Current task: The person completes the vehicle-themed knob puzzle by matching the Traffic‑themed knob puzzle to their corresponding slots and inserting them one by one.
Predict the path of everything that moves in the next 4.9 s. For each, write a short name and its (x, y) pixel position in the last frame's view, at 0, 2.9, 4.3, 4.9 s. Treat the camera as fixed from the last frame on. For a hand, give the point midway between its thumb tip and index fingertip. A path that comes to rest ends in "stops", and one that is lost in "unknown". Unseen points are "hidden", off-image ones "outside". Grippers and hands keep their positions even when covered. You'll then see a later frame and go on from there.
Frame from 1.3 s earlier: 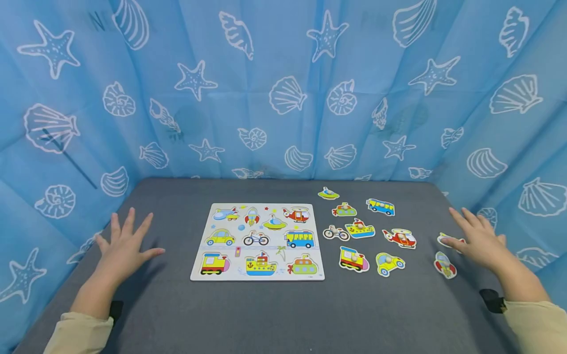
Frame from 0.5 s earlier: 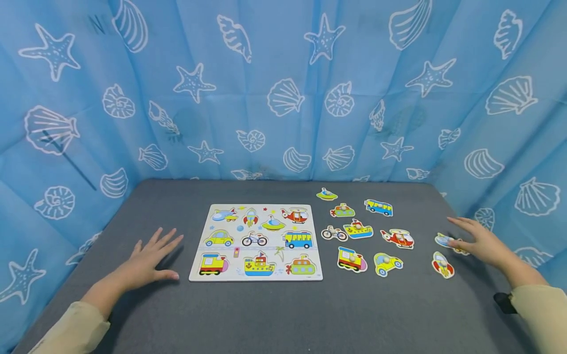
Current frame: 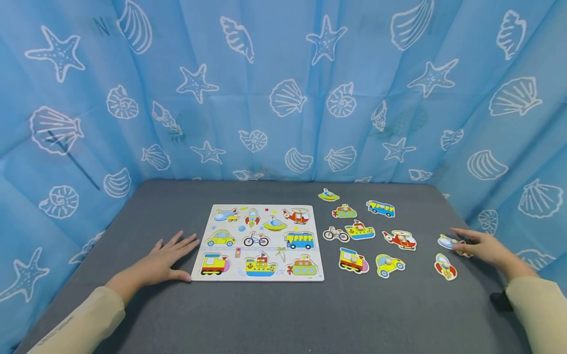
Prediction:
blue and yellow airplane puzzle piece: (453, 244) (441, 237) (408, 225) (388, 219)
right hand: (457, 236) (445, 233) (411, 221) (392, 215)

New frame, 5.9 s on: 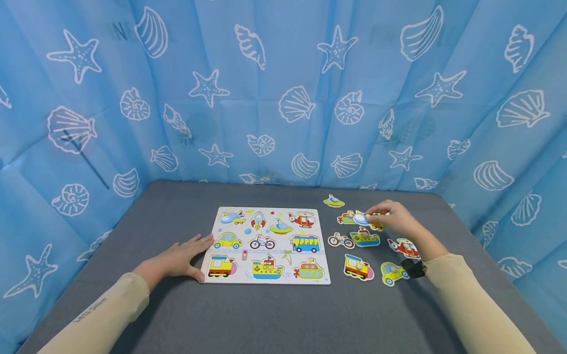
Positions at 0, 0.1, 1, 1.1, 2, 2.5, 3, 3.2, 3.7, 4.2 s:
blue and yellow airplane puzzle piece: (368, 220) (366, 220) (348, 219) (345, 219) (327, 214) (314, 214) (304, 214) (300, 214) (289, 214) (276, 216)
right hand: (371, 218) (369, 217) (352, 215) (350, 215) (329, 210) (319, 210) (309, 210) (305, 211) (293, 211) (279, 212)

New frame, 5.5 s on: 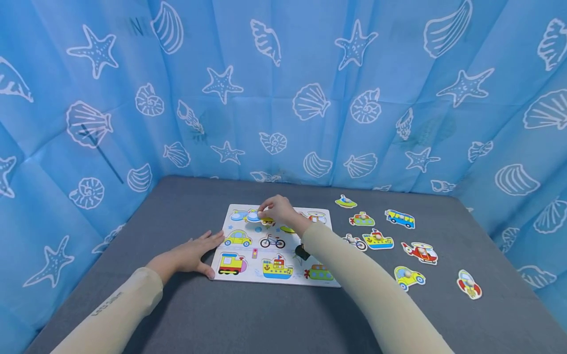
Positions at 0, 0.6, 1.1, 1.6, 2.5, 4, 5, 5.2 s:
blue and yellow airplane puzzle piece: (260, 217) (249, 218) (243, 217) stops
right hand: (262, 213) (252, 213) (247, 212) (245, 213) (261, 210) (308, 211) (333, 210) (338, 212)

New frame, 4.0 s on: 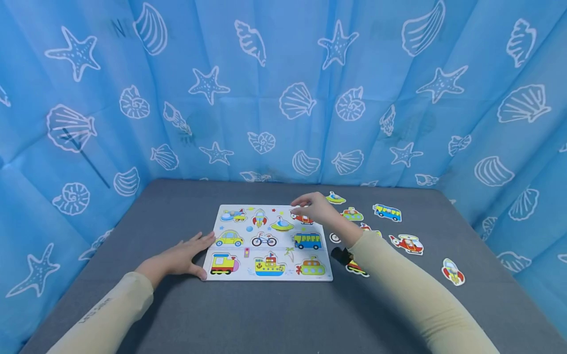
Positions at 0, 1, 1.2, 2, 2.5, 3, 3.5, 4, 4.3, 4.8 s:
right hand: (297, 209) (321, 206) (327, 208) (344, 211) (359, 213) (372, 214) (383, 222) (395, 224) (405, 227) (420, 232)

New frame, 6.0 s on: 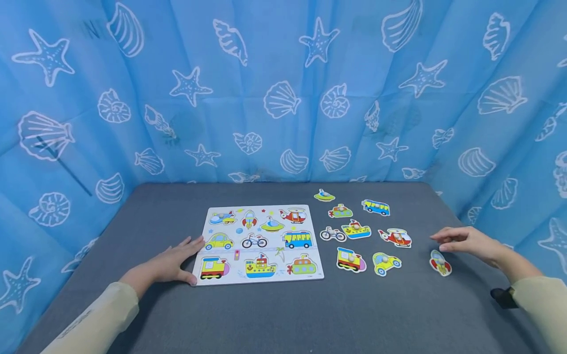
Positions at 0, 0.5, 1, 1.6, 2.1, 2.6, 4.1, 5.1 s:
red-finned rocket puzzle piece: (439, 263) (439, 263) hidden hidden (441, 260) (439, 252) (401, 236) (372, 225)
right hand: (442, 243) (445, 256) unknown

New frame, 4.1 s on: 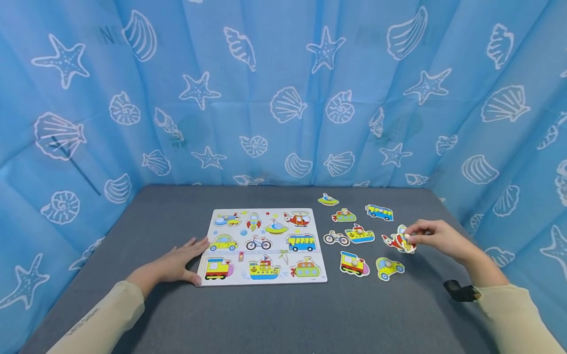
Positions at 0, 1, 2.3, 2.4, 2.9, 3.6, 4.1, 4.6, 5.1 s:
red-finned rocket puzzle piece: (405, 239) (377, 229) (342, 226) (339, 225) (328, 224) (314, 222) (305, 221) (291, 220) (281, 218)
right hand: (411, 238) (383, 229) (347, 227) (345, 227) (333, 224) (319, 221) (311, 221) (297, 219) (286, 217)

